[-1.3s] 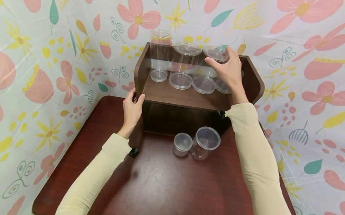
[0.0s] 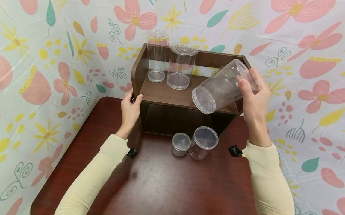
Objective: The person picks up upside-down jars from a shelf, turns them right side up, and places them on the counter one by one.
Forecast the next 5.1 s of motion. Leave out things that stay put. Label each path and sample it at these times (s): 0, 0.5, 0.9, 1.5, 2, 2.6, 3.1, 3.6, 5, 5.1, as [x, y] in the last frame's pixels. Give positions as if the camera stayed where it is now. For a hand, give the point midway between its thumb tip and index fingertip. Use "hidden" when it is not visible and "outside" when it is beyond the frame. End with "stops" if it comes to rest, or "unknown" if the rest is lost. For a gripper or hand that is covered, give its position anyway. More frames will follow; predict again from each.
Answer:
large clear plastic jar: [223, 87] [227, 100] [229, 113] [220, 125] [209, 129] [199, 131] [190, 131] [182, 132] [170, 126] [168, 124]
left hand: [145, 91] [145, 91] [145, 91] [144, 92] [142, 107] [167, 128] [173, 136] [174, 137] [157, 123] [155, 121]
right hand: [252, 74] [262, 89] [260, 106] [248, 120] [238, 124] [227, 126] [219, 127] [212, 129] [248, 115] [252, 112]

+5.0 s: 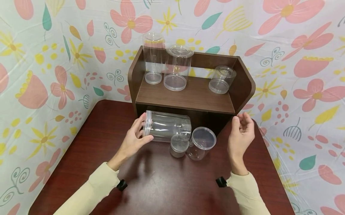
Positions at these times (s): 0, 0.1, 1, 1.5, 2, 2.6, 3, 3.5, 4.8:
large clear plastic jar: [167, 127] [165, 125] [154, 118] [154, 126] [156, 139] [158, 139] stops
left hand: [155, 124] [153, 123] [147, 113] [152, 120] [158, 128] [163, 132] [165, 132] [167, 132] [165, 111]
right hand: [244, 114] [248, 112] [240, 106] stops

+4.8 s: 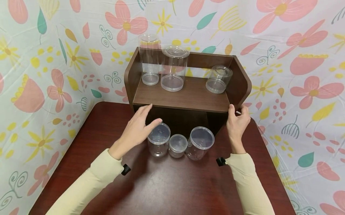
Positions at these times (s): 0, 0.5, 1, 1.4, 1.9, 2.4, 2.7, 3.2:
left hand: [162, 112] [156, 75] [147, 41] [149, 33] [151, 32] [154, 34] [154, 34] [151, 34]

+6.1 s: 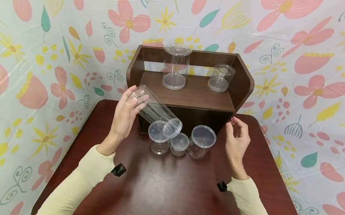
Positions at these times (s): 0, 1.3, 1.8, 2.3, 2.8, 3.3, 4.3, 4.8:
tall narrow clear plastic jar: [156, 112] [172, 130] [173, 133] [175, 133] [187, 128] [204, 126] [241, 126] [259, 124]
left hand: [142, 93] [154, 114] [155, 117] [156, 119] [147, 115] [139, 110] [135, 96] [139, 93]
right hand: [236, 121] [193, 143] [192, 144] [194, 143] [210, 137] [230, 131] [275, 123] [293, 117]

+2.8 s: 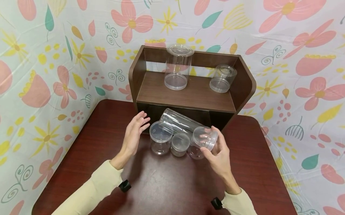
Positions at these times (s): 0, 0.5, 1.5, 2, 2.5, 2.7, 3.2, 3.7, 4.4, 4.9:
tall narrow clear plastic jar: [189, 128] [206, 126] [243, 127] [261, 125] [264, 124] [260, 126] [245, 130] [233, 135] [226, 142] [223, 143]
left hand: [149, 115] [141, 110] [137, 96] [140, 93] [143, 92] stops
right hand: [212, 138] [232, 132] [277, 124] [295, 118] [292, 117] [283, 119] [261, 124] [246, 129] [237, 134] [234, 136]

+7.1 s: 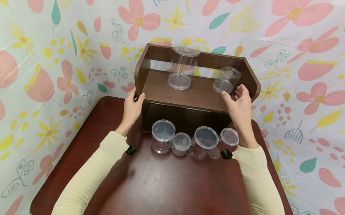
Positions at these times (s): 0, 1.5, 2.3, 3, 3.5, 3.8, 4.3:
short clear plastic jar: [227, 80] [222, 79] [220, 77] [232, 84] [240, 93] [240, 100] [227, 116]
right hand: [238, 88] [232, 68] [232, 67] [248, 74] [257, 87] [257, 93] [244, 109]

